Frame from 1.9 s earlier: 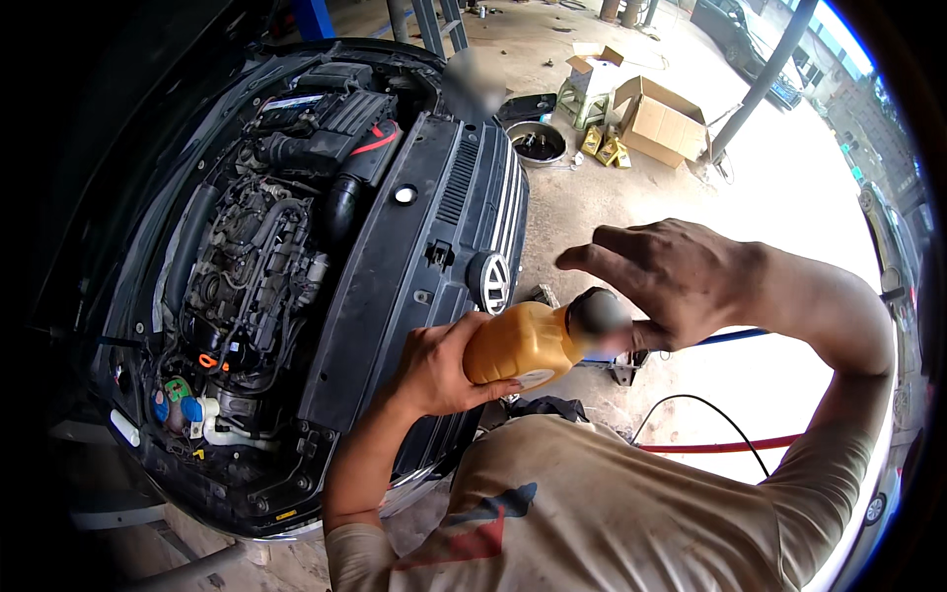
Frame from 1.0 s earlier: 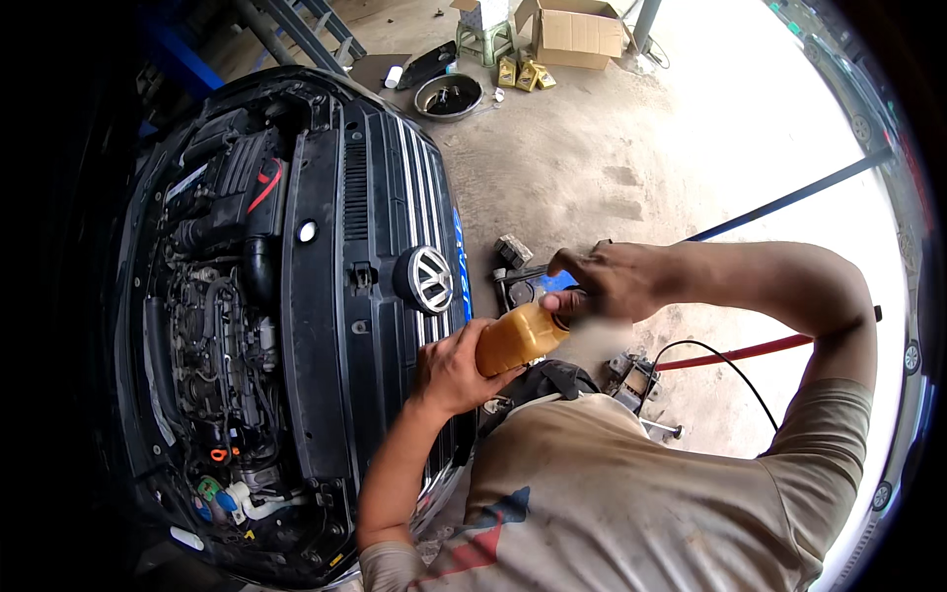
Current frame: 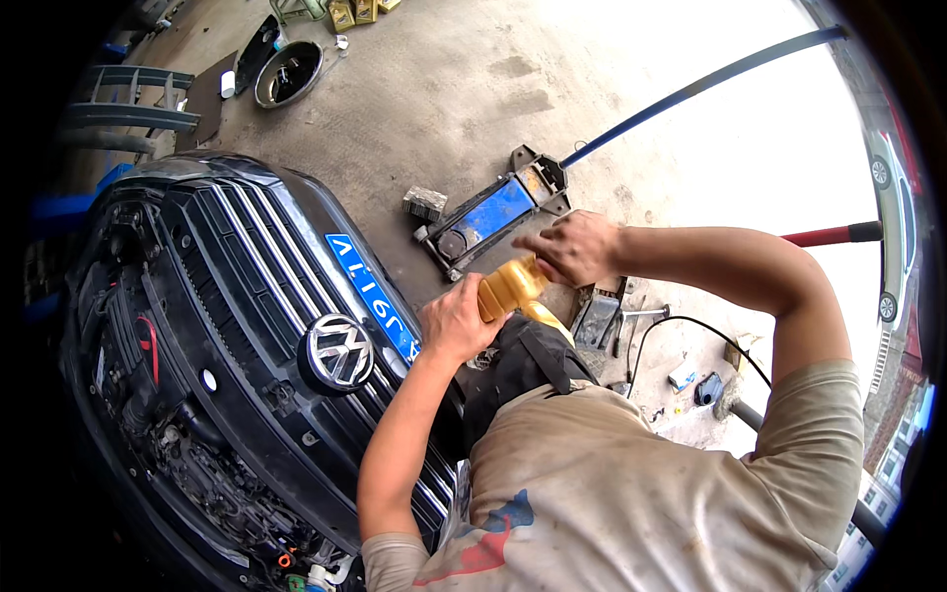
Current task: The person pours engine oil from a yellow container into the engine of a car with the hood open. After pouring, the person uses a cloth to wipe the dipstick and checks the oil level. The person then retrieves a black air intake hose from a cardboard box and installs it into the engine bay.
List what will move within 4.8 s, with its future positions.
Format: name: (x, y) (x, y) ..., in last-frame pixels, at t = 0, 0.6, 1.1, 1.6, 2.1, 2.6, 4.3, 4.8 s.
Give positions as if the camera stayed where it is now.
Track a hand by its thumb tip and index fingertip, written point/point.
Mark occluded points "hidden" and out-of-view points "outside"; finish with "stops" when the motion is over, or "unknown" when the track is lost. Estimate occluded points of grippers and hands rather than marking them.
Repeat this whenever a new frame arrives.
yellow oil bottle with black cap: (511, 287) (525, 289) (530, 295) (519, 290) (559, 251) (563, 252) hidden hidden
dipstick with orange handle: (284, 559) (284, 559) (284, 559) (284, 559) (284, 559) (284, 559) (284, 559) (282, 536)
stained white cloth: hidden hidden hidden hidden (546, 387) (549, 411) (379, 549) (353, 538)
left hand: (507, 313)/(483, 282) (520, 310)/(512, 279) (521, 316)/(511, 287) (517, 303)/(500, 272) (555, 380)/(550, 375) (557, 408)/(556, 399) (386, 554)/(375, 551) (360, 540)/(346, 540)
right hand: (540, 267)/(529, 245) (561, 256)/(557, 250) (558, 267)/(556, 261) (550, 281)/(560, 265) (574, 253)/(566, 258) (581, 252)/(576, 254) (356, 567)/(350, 562) (275, 543)/(274, 532)

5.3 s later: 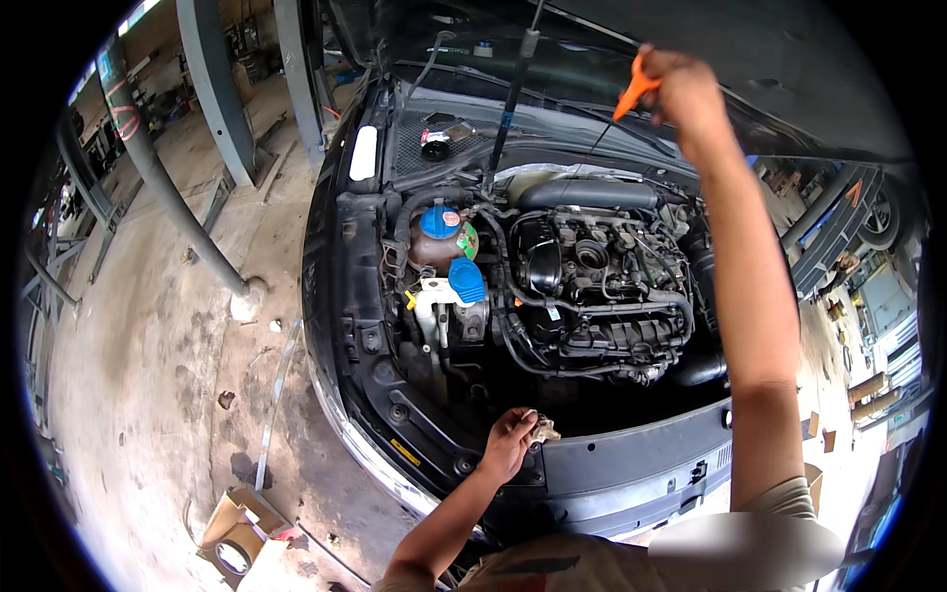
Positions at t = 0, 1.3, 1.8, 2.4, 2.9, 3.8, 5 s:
dipstick with orange handle: (636, 86) (822, 498) (808, 486) (798, 485) (789, 488) (695, 547) (723, 539)
stained white cloth: (540, 429) (560, 363) (556, 405) (560, 403) (550, 394) (474, 352) (393, 335)
left hand: (530, 418)/(532, 412) (535, 378)/(546, 370) (527, 419)/(541, 408) (527, 426)/(542, 418) (529, 418)/(536, 390) (458, 353)/(468, 341) (372, 329)/(390, 316)
right hand: (644, 62)/(633, 59) (837, 498)/(834, 491) (819, 484)/(815, 477) (800, 485)/(804, 473) (801, 481)/(795, 475) (691, 552)/(689, 542) (713, 533)/(720, 526)

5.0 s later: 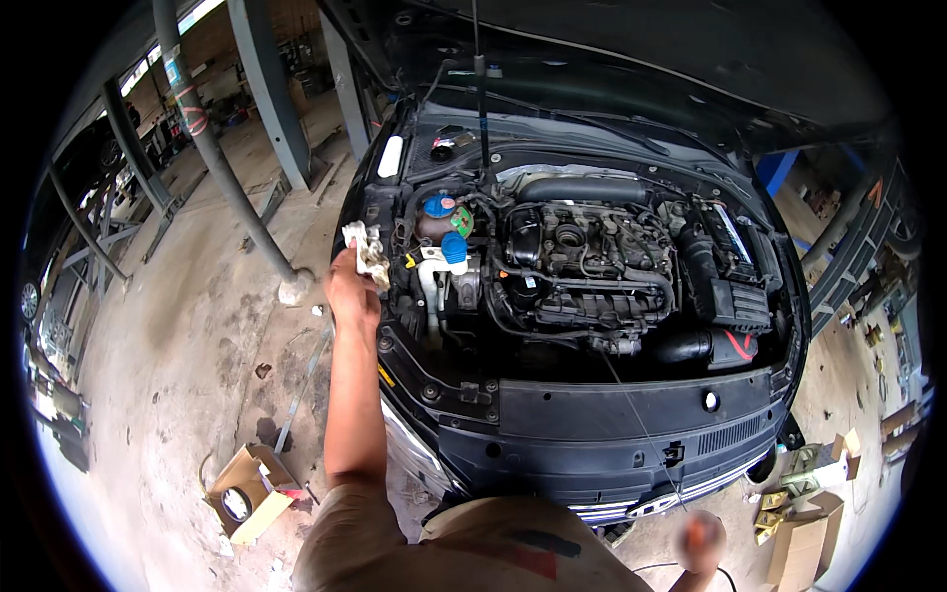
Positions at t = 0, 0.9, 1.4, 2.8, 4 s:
dipstick with orange handle: (695, 533) (759, 522) (771, 519) (788, 511) (770, 511)
stained white cloth: (367, 255) (509, 416) (508, 446) (484, 439) (479, 417)
left hand: (354, 249)/(366, 242) (491, 402)/(523, 393) (492, 424)/(515, 438) (454, 418)/(507, 411) (448, 385)/(496, 384)
right hand: (687, 525)/(696, 519) (755, 520)/(763, 508) (772, 509)/(779, 498) (793, 522)/(801, 502) (784, 505)/(777, 494)

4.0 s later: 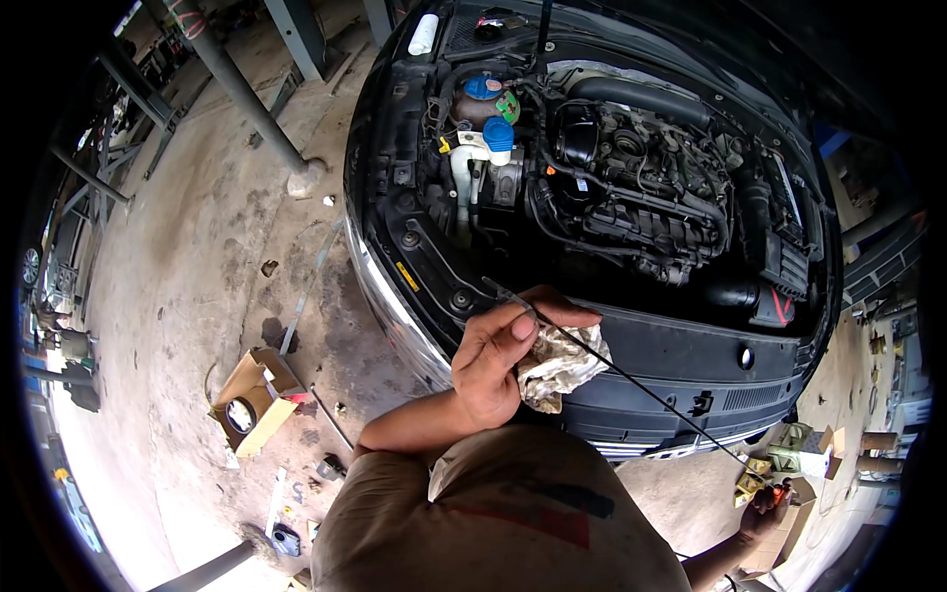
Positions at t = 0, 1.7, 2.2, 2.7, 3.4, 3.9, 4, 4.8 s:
dipstick with orange handle: (775, 494) hidden outside (595, 49) (568, 151) (570, 152) (573, 148) (866, 187)
stained white cloth: (561, 366) (608, 157) (607, 161) (654, 236) (645, 303) (649, 308) (648, 315) (644, 159)
left hand: (524, 317)/(585, 320) (582, 151)/(592, 142) (572, 153)/(581, 141) (635, 215)/(651, 221) (638, 278)/(652, 297) (639, 282)/(652, 304) (641, 288)/(651, 310) (602, 124)/(640, 129)

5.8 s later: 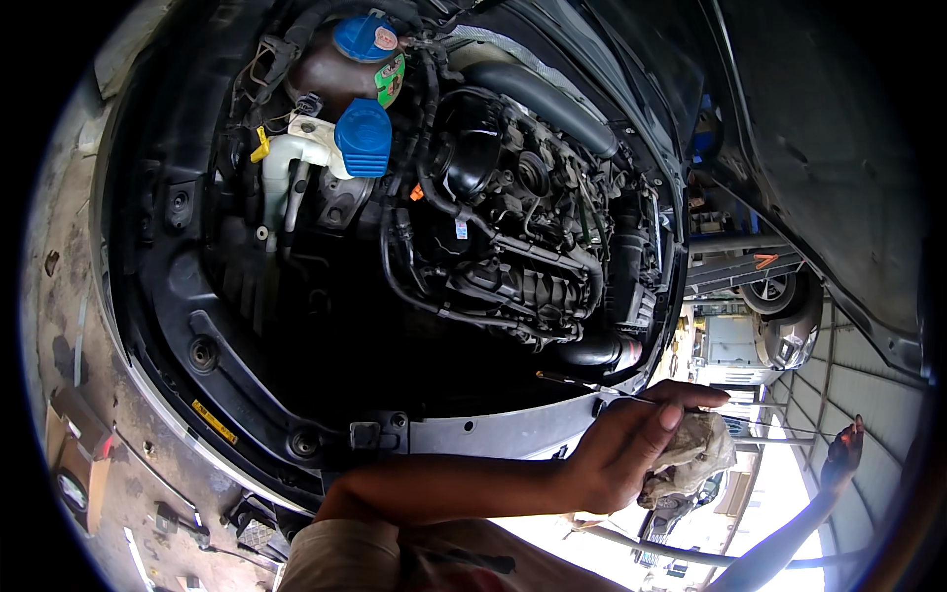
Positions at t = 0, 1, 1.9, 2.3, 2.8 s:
dipstick with orange handle: (854, 431) (864, 451) stops
stained white cloth: (690, 456) (685, 458) (671, 411) (686, 424) (687, 427)
left hand: (667, 407)/(709, 412) (661, 424)/(703, 391) (653, 352)/(685, 347) (661, 373)/(695, 363) (664, 382)/(701, 365)
right hand: (847, 436)/(856, 415) (862, 456)/(867, 443) (866, 447)/(871, 430) stops

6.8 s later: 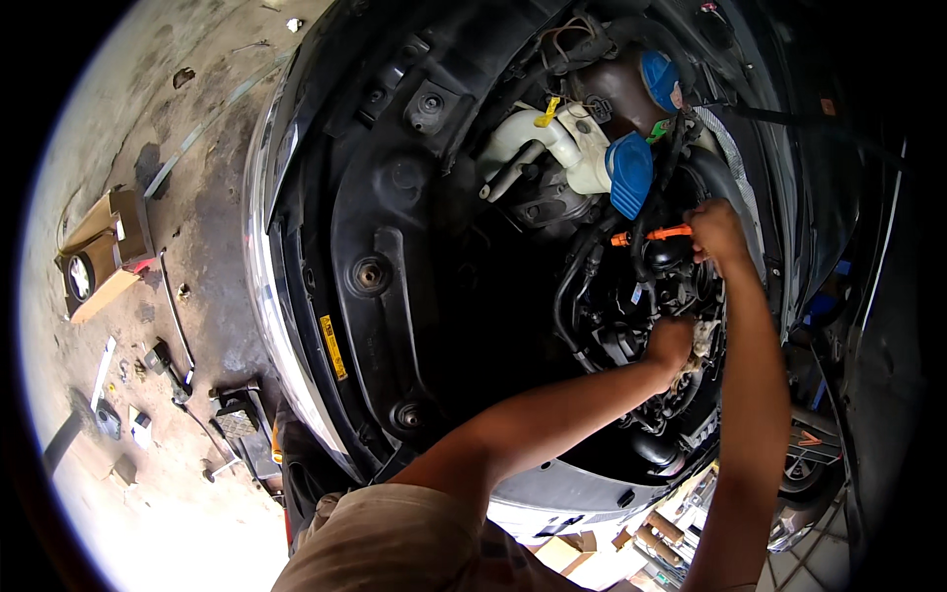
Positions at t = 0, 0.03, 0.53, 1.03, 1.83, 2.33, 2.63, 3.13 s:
dipstick with orange handle: (675, 231) (667, 233) (655, 231) (659, 239) stops
stained white cloth: (703, 345) (699, 350) (703, 398) (650, 410) hidden hidden (581, 448) (579, 427)
black engine oil filler cap: hidden hidden hidden (738, 30) (697, 14) (737, 13) (623, 430) (666, 405)
left hand: (693, 319)/(703, 336) (694, 330)/(700, 346) (701, 377)/(691, 390) (692, 391)/(683, 387) (705, 40)/outside (746, 57)/(705, 3) (646, 429)/(625, 382) (618, 428)/(611, 393)
right hand: (689, 212)/(692, 220) (678, 214)/(681, 221) (667, 234)/(663, 221) (676, 276)/(706, 236) (570, 483)/(587, 471) (584, 483)/(602, 475) (610, 485)/(648, 471) (658, 418)/(664, 406)

